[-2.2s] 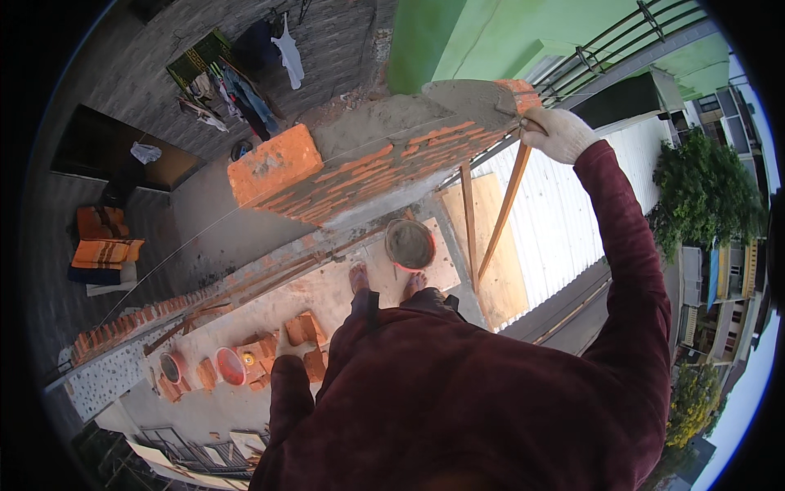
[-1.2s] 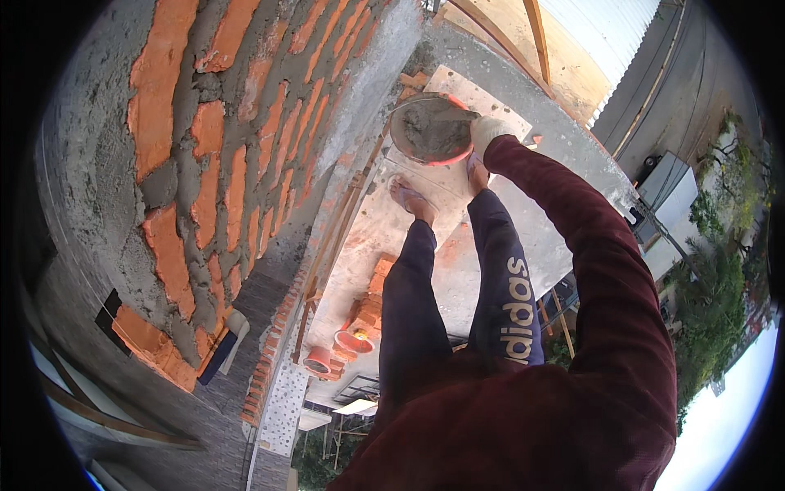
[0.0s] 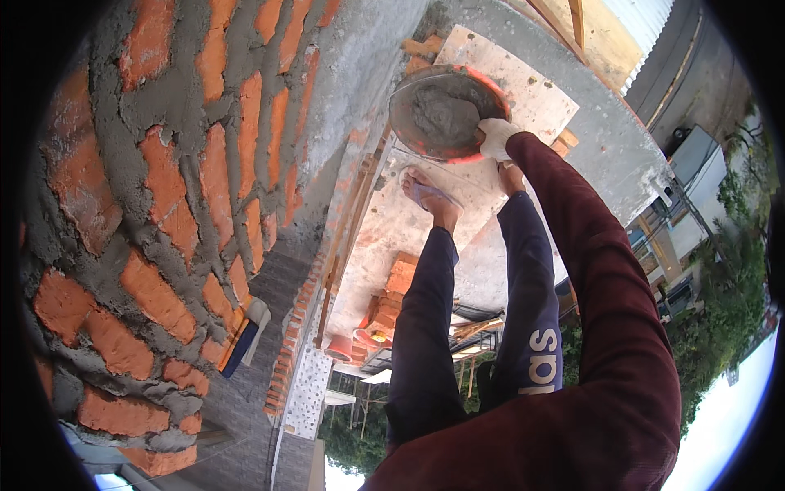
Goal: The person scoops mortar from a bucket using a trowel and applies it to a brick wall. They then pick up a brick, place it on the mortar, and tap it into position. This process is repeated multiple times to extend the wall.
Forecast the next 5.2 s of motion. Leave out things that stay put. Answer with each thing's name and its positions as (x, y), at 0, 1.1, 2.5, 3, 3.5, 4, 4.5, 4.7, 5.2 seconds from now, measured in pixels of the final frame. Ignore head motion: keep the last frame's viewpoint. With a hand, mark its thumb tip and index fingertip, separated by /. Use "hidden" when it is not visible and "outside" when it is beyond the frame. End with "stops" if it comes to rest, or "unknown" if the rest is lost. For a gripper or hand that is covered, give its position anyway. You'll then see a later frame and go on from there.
metal trowel with wooden handle: (459, 122) (478, 171) hidden (736, 359) (742, 345) hidden hidden hidden hidden
left hand: (457, 178)/(411, 164) (449, 231)/(406, 215) outside/(175, 490) unknown
right hand: (486, 144)/(482, 138) (540, 233)/(535, 215) unknown

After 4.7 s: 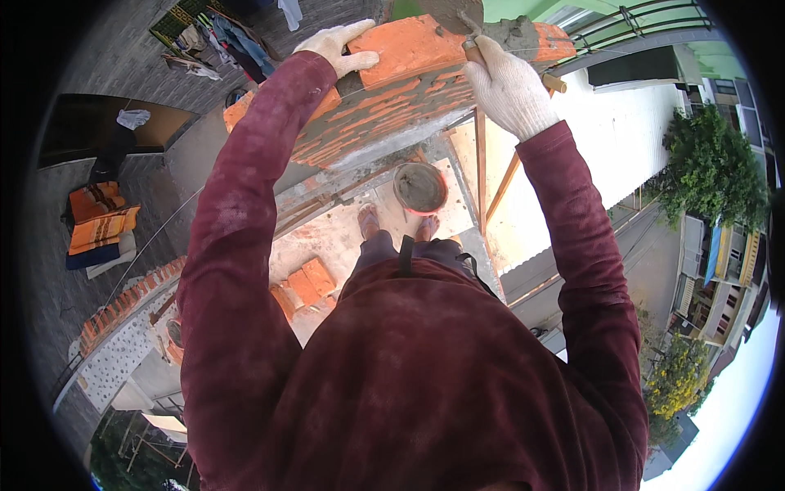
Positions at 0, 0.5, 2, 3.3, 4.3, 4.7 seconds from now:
metal trowel with wooden handle: (461, 17) (472, 9) (437, 21) (435, 14) (524, 73) (443, 87)
left hand: (375, 60)/(369, 21) (381, 58)/(370, 17) (368, 64)/(358, 31) (377, 63)/(357, 32) (370, 61)/(374, 44) (388, 56)/(387, 44)
right hand: (471, 64)/(481, 57) (477, 53)/(483, 38) (478, 71)/(479, 44) (476, 61)/(479, 39) (543, 89)/(547, 86) (469, 101)/(476, 94)

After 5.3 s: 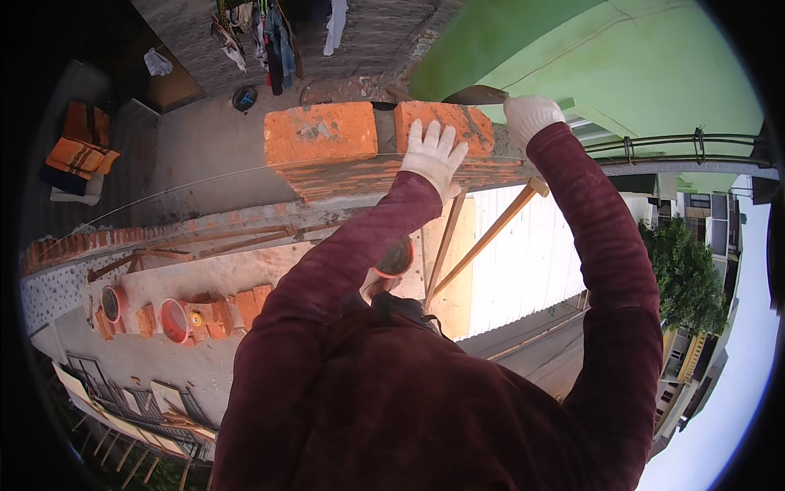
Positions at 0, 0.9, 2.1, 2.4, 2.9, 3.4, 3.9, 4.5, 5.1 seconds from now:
metal trowel with wooden handle: (478, 96) hidden (427, 69) (545, 209) (396, 250) (387, 265) (391, 264) (391, 269) (398, 271)
left hand: (457, 184)/(460, 141) (465, 178)/(467, 137) (455, 177)/(463, 139) (380, 268)/(378, 262) (364, 239)/(356, 229) (369, 225)/(364, 230) (390, 232)/(382, 235) (386, 227)/(379, 236) (393, 234)/(386, 238)
right hand: (520, 122)/(520, 117) (431, 99)/(433, 96) (450, 89)/(452, 81) (565, 289)/(569, 259) (395, 271)/(399, 268) (390, 287)/(393, 284) (394, 289)/(396, 285) (387, 290)/(386, 289) (401, 281)/(393, 286)

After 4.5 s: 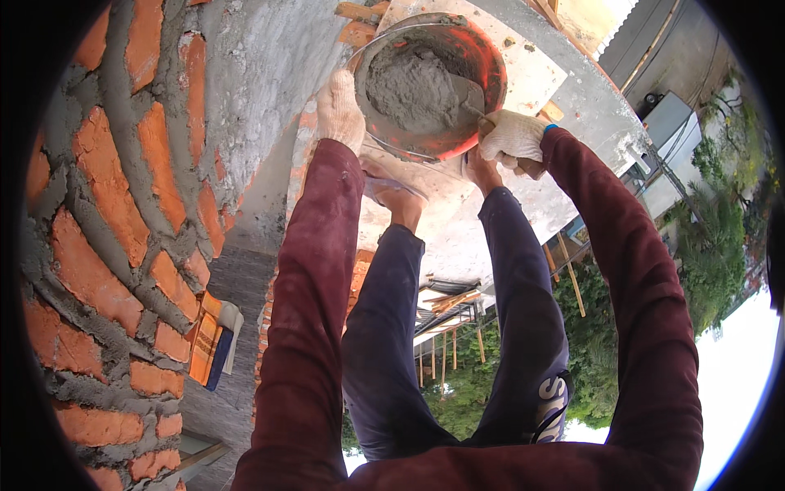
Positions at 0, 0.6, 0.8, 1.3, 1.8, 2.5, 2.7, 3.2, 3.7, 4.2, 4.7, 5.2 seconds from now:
metal trowel with wooden handle: (454, 101) (459, 135) (471, 88) (443, 161) (442, 402) outside outside hidden hidden hidden hidden outside
red mortar bucket: (429, 88) (441, 88) (445, 86) (434, 130) outside outside outside (260, 441) (291, 405) (315, 406) (288, 422) outside
left hand: (338, 69)/(357, 84) (356, 71)/(368, 79) (363, 69)/(373, 80) (378, 133)/(391, 135) outside outside outside (265, 442)/(263, 414) (289, 434)/(291, 407) (306, 441)/(304, 414) (281, 447)/(283, 419) outside
right hand: (486, 154)/(483, 149) (488, 163)/(482, 184) (486, 124)/(489, 149) (486, 175)/(505, 179) (598, 400)/(594, 374) outside outside unknown

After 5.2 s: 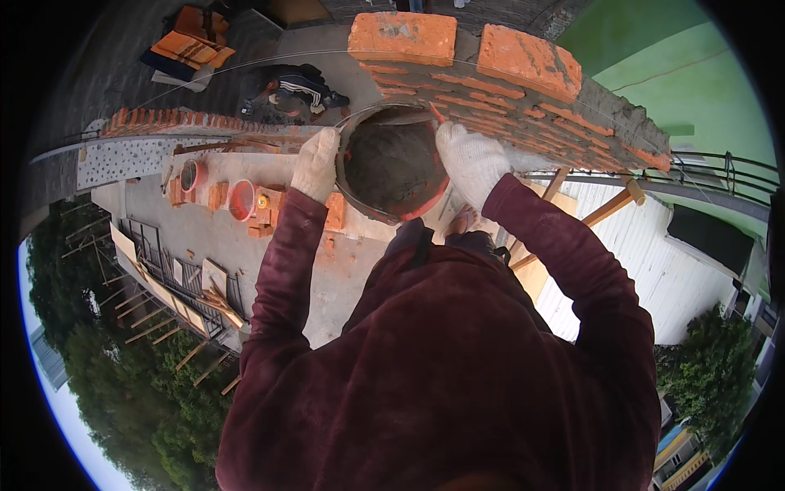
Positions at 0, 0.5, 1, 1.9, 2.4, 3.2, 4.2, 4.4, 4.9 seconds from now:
metal trowel with wooden handle: (405, 119) (444, 148) (374, 183) (263, 184) (280, 168) (351, 186) (650, 145) (678, 147) (669, 181)
red mortar bucket: (394, 161) (374, 161) (354, 153) (302, 186) (293, 175) (331, 161) (327, 172) (302, 176) (290, 174)
left hand: (329, 127)/(345, 143) (316, 129)/(328, 138) (277, 138)/(293, 139) (233, 162)/(243, 163) (214, 164)/(234, 167) (271, 160)/(265, 147) (265, 161)/(280, 162) (240, 173)/(252, 171) (230, 174)/(241, 172)
right hand: (462, 169)/(459, 151) (476, 188)/(485, 180) (413, 219)/(411, 218) (326, 143)/(290, 133) (347, 164)/(333, 151) (407, 223)/(414, 213) (618, 167)/(609, 165) (665, 149)/(660, 140) (654, 205)/(637, 192)

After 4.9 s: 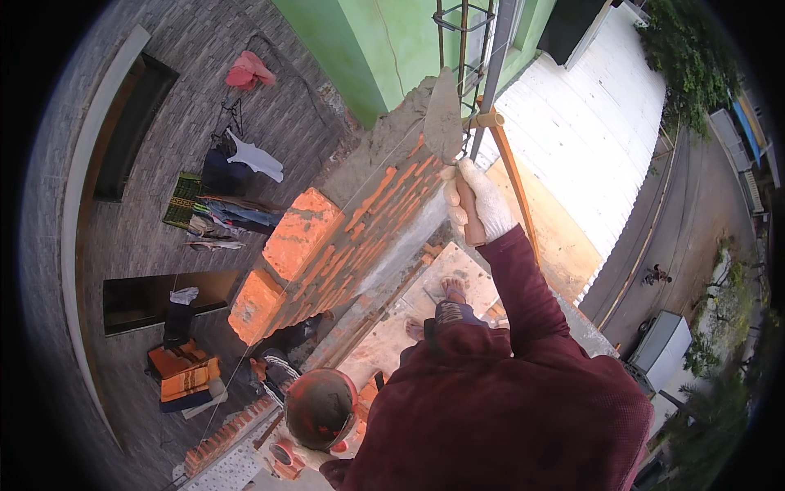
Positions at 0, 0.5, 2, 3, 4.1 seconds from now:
metal trowel with wooden handle: (445, 129) (432, 162) (399, 152) (350, 128) (377, 213)
red mortar bucket: (321, 409) (334, 397) (361, 387) (362, 397) (357, 367)
left hand: (289, 443)/(296, 435) (302, 430)/(307, 422) (334, 420)/(341, 413) (334, 425)/(341, 420) (326, 400)/(331, 391)
right hand: (464, 160)/(446, 177) (448, 183)/(437, 198) (422, 148)/(429, 178) (413, 129)/(416, 114) (388, 248)/(379, 259)

